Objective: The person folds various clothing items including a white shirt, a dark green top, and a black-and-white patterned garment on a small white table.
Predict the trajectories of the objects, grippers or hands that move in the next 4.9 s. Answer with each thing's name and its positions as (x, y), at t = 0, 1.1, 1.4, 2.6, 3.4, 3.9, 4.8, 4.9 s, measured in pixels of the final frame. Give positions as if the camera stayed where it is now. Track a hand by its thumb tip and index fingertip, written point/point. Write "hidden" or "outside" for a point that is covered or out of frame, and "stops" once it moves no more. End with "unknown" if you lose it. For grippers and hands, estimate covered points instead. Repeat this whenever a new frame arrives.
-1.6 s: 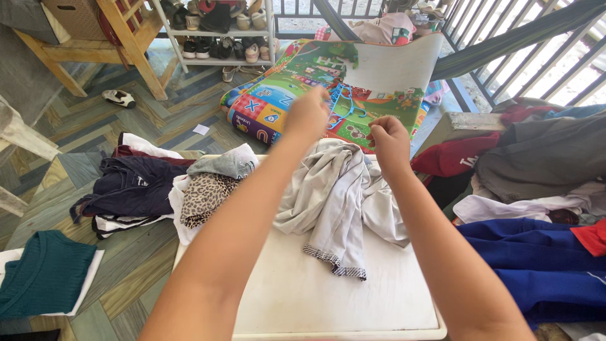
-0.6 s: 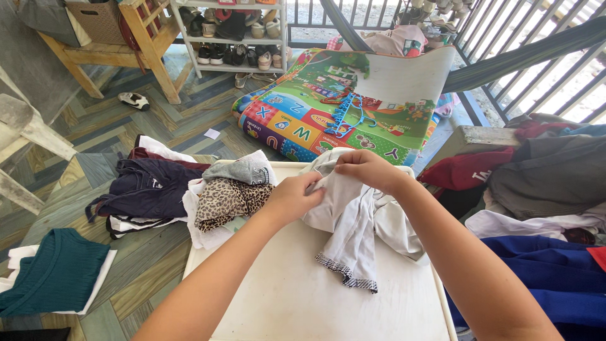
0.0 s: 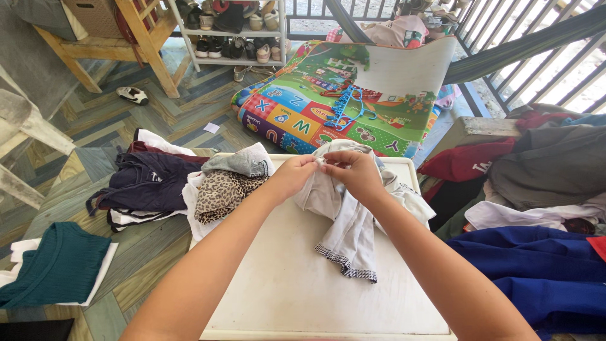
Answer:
black-and-white houndstooth pants with gray waistband: (352, 207) (350, 206) (356, 206) (368, 145) (327, 225) (363, 175) (333, 189) (338, 186)
left hand: (317, 163)/(323, 168) (324, 164)/(328, 166) (327, 162)/(331, 162) (356, 166)/(330, 93) (290, 156)/(311, 170) (294, 139)/(320, 141) (304, 133)/(300, 135) (284, 132)/(263, 126)
right hand: (323, 170)/(326, 160) (334, 164)/(335, 164) (357, 159)/(354, 156) (381, 79)/(367, 70) (362, 159)/(356, 165) (440, 111)/(418, 111) (385, 116)/(372, 116) (394, 96)/(377, 90)

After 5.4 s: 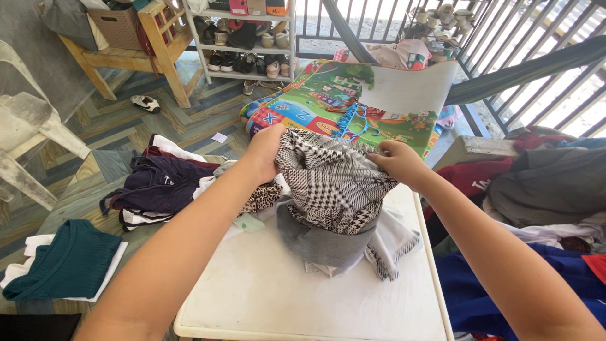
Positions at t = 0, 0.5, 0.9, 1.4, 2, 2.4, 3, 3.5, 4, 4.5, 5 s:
black-and-white houndstooth pants with gray waistband: (333, 199) (328, 206) (326, 209) (331, 196) (347, 205) (359, 180) (351, 213) (356, 204) (350, 222) (345, 215) (350, 212)
left hand: (288, 131)/(299, 132) (314, 131)/(321, 128) (287, 141)/(292, 140) (276, 115)/(278, 120) (362, 167)/(349, 153) (365, 117)/(365, 111) (360, 124)/(357, 133) (314, 203)/(322, 197) (369, 169)/(341, 166) (334, 156)/(340, 153) (330, 195)/(323, 157)
right hand: (369, 152)/(367, 152) (332, 185)/(344, 181) (353, 146)/(350, 153) (370, 148)/(363, 144) (374, 117)/(356, 123) (387, 101)/(378, 98) (359, 178)/(352, 171) (401, 110)/(384, 104) (358, 139)/(353, 140) (356, 150)/(346, 149) (367, 146)/(360, 139)

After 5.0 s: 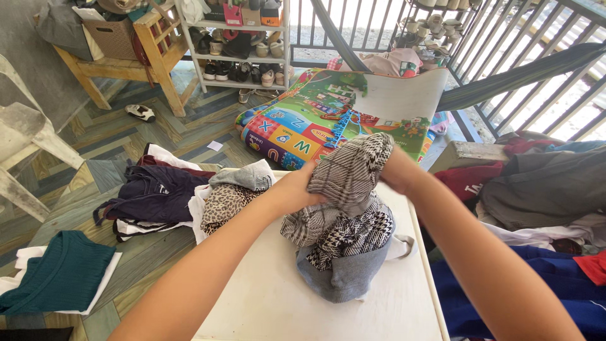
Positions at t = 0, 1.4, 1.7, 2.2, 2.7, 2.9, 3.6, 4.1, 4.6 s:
black-and-white houndstooth pants with gray waistband: (345, 218) (338, 221) (336, 226) (337, 229) (337, 215) (346, 199) (336, 212) (367, 198) (343, 222)
left hand: (324, 201)/(317, 164) (338, 132)/(330, 144) (334, 180)/(339, 192) (314, 195)/(313, 192) (368, 126)/(360, 117) (348, 168)/(324, 132) (310, 152)/(299, 138) (297, 217)/(301, 216) (300, 226)/(273, 220)
right hand: (361, 152)/(354, 145) (359, 194)/(345, 188) (369, 172)/(357, 165) (344, 199)/(358, 200) (374, 157)/(365, 144) (459, 76)/(441, 67) (351, 191)/(352, 187) (408, 175)/(395, 168) (341, 204)/(348, 188)

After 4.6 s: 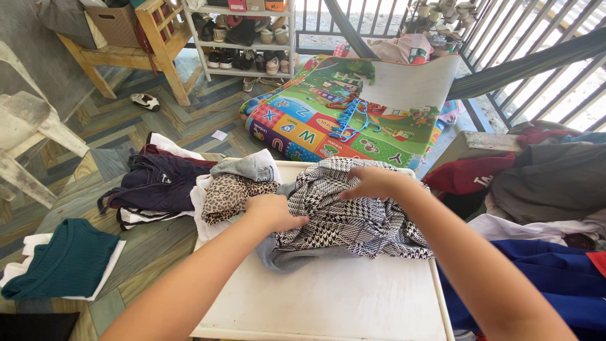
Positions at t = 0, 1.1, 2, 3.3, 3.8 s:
black-and-white houndstooth pants with gray waistband: (348, 216) (360, 208) (350, 205) (344, 229) (348, 215)
left hand: (304, 219)/(277, 213) (308, 156)/(323, 160) (299, 160)/(302, 165) (338, 174)/(341, 175) (327, 154)/(325, 150)
right hand: (347, 197)/(354, 181) (397, 183)/(400, 184) (394, 169)/(379, 160) (337, 168)/(339, 161) (372, 149)/(369, 155)

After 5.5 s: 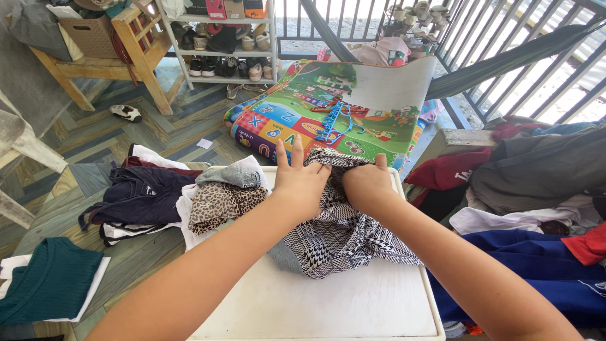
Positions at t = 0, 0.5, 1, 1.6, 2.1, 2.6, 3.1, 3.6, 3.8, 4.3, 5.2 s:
black-and-white houndstooth pants with gray waistband: (341, 227) (345, 223) (341, 218) (331, 219) (339, 227) (341, 215) (346, 218) (347, 221) (339, 221) stops
left hand: (315, 213)/(326, 166) (347, 183)/(344, 172) (323, 135)/(313, 140) (280, 136)/(284, 139) (312, 161)/(320, 157) (298, 185)/(289, 183) (343, 134)/(350, 138) (284, 221)/(282, 216) (285, 218)/(285, 216) (287, 215)/(285, 212) (298, 209)/(299, 204)
right hand: (360, 189)/(359, 193) (372, 134)/(368, 138) (357, 139)/(361, 141) (339, 154)/(342, 155) (338, 165)/(346, 149) (369, 119)/(361, 117) (368, 153)/(360, 139) (384, 213)/(385, 189) (361, 232)/(363, 210) (361, 218)/(370, 211) (362, 211)/(368, 202)

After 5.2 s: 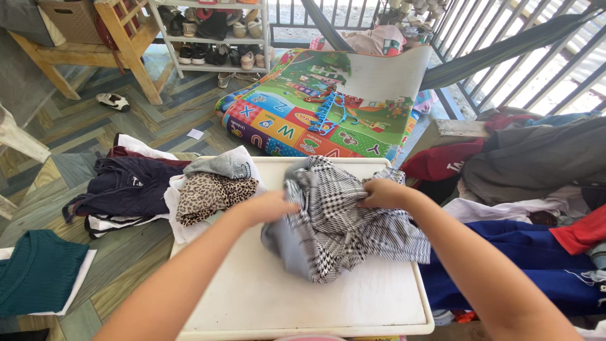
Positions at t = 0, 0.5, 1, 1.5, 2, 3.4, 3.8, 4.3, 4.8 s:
black-and-white houndstooth pants with gray waistband: (336, 218) (291, 158) (288, 172) (330, 209) (336, 211) (328, 144) (350, 164) (344, 177) (358, 197)
left hand: (293, 205)/(294, 200) (82, 69)/(105, 56) (116, 70)/(128, 60) (336, 137)/(330, 113) (314, 133)/(311, 132) (179, 6)/outside (219, 77)/(225, 77) (233, 96)/(239, 91) (277, 168)/(276, 150)
right hand: (358, 206)/(364, 198) (425, 122)/(412, 122) (435, 102)/(428, 107) (354, 132)/(347, 111) (362, 170)/(361, 139) (505, 56)/(492, 47) (533, 53)/(515, 47) (490, 96)/(479, 92) (516, 87)/(513, 84)

